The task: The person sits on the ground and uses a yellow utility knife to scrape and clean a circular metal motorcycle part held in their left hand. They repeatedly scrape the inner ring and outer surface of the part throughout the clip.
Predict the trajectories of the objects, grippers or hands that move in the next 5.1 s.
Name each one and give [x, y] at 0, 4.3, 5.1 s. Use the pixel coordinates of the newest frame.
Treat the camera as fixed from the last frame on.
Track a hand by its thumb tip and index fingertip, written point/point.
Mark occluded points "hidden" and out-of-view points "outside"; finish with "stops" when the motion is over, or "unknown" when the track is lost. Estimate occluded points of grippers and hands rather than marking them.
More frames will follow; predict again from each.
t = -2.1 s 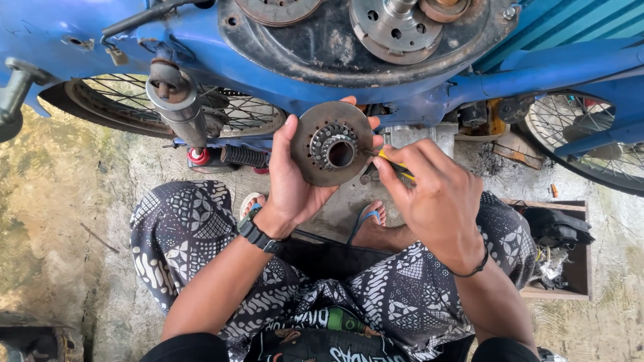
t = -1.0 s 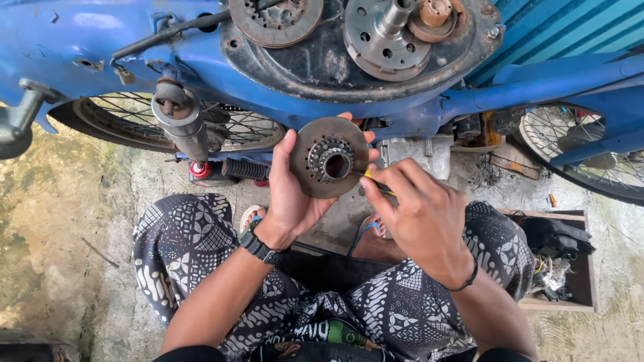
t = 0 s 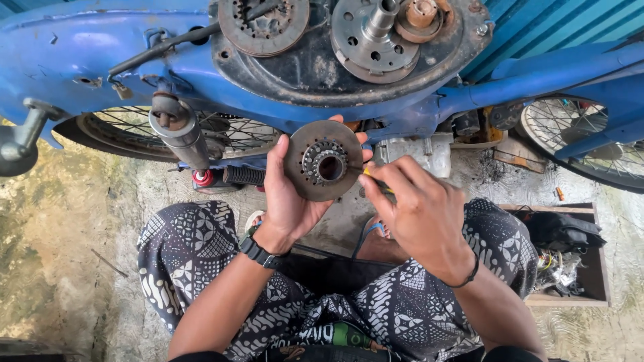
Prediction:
round metal clutch disc with gear hub: [323, 161] [312, 154] [314, 156]
yellow utility knife: [379, 181] [579, 224] [373, 171]
left hand: [286, 137]/[340, 121] [269, 135]/[324, 114] [275, 138]/[322, 116]
right hand: [363, 175]/[379, 177] outside/[571, 222] [354, 160]/[367, 163]

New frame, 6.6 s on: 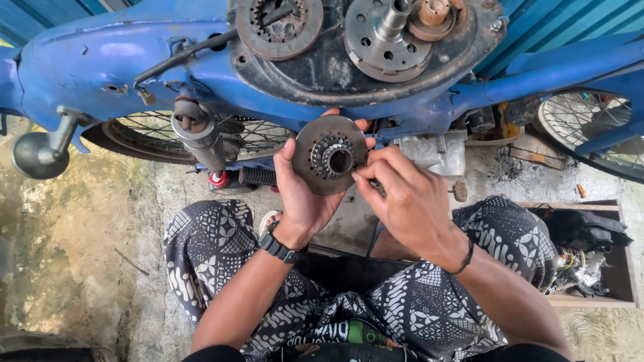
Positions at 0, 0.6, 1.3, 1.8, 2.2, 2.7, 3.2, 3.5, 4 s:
left hand: [294, 139]/[337, 115] [296, 140]/[339, 116] [294, 140]/[337, 115] [290, 142]/[332, 113] [285, 144]/[327, 114] [283, 148]/[323, 114] [283, 148]/[324, 115] [286, 145]/[328, 113] [289, 145]/[331, 113]

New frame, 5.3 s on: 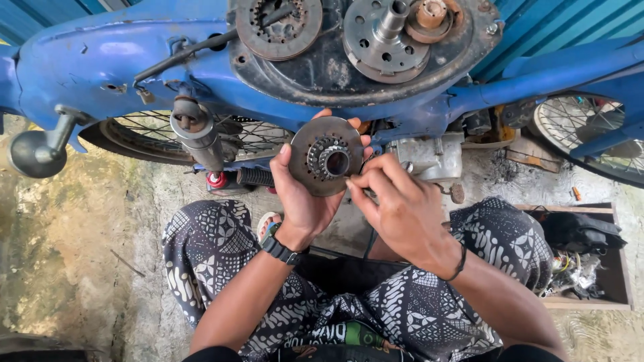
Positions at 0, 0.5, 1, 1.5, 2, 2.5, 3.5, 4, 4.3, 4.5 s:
yellow utility knife: [369, 192] [366, 195] [363, 195] [365, 195] [372, 191] [380, 182] [381, 182] [374, 189] stops
right hand: [349, 180]/[366, 189] [345, 185]/[361, 191] [342, 185]/[360, 191] [341, 189]/[360, 192] [350, 182]/[366, 184] [362, 165]/[376, 176] [364, 165]/[379, 178] [352, 177]/[372, 183] [347, 183]/[368, 191] [348, 183]/[365, 186]

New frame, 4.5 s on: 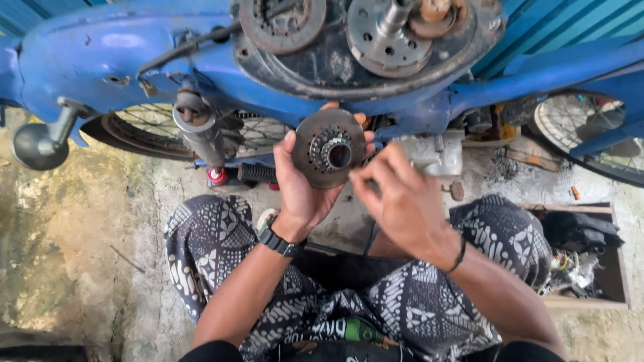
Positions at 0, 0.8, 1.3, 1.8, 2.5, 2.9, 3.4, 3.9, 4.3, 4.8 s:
round metal clutch disc with gear hub: [328, 149] [323, 147] [322, 149] [321, 149] [318, 149] [317, 148] [315, 150] [314, 153] [314, 152] [324, 154]
yellow utility knife: [372, 186] [366, 190] [368, 188] [371, 180] [364, 186] [358, 192] [360, 190] [361, 188] [356, 195] [375, 188]
left hand: [295, 132]/[335, 108] [287, 134]/[326, 107] [285, 137]/[324, 109] [282, 139]/[320, 107] [281, 143]/[314, 108] [279, 145]/[310, 103] [279, 148]/[307, 108] [277, 154]/[305, 110] [279, 151]/[304, 109] [279, 151]/[311, 113]
right hand: [349, 177]/[366, 180] [342, 182]/[363, 185] [346, 178]/[364, 183] [349, 173]/[366, 181] [345, 175]/[362, 181] [337, 182]/[356, 187] [339, 179]/[357, 185] [341, 178]/[358, 182] [334, 187]/[352, 191] [350, 183]/[364, 181]

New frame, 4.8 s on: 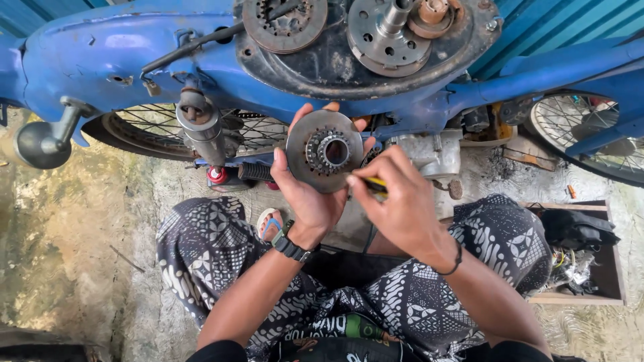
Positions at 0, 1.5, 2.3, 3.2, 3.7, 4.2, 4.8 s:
round metal clutch disc with gear hub: [324, 151] [357, 182] [372, 181] [375, 129] [368, 116] [372, 122] [363, 129]
yellow utility knife: [374, 184] [442, 171] [464, 156] [432, 190] [438, 147] [431, 159] [411, 173]
left hand: [280, 148]/[311, 111] [316, 177]/[357, 136] [335, 155]/[396, 152] [319, 110]/[399, 80] [323, 98]/[393, 72] [333, 105]/[389, 73] [324, 114]/[383, 85]
right hand: [350, 180]/[364, 177] [431, 156]/[432, 156] [435, 154]/[432, 135] [408, 148]/[406, 156] [416, 149]/[422, 132] [405, 150]/[418, 152] [383, 161]/[404, 170]

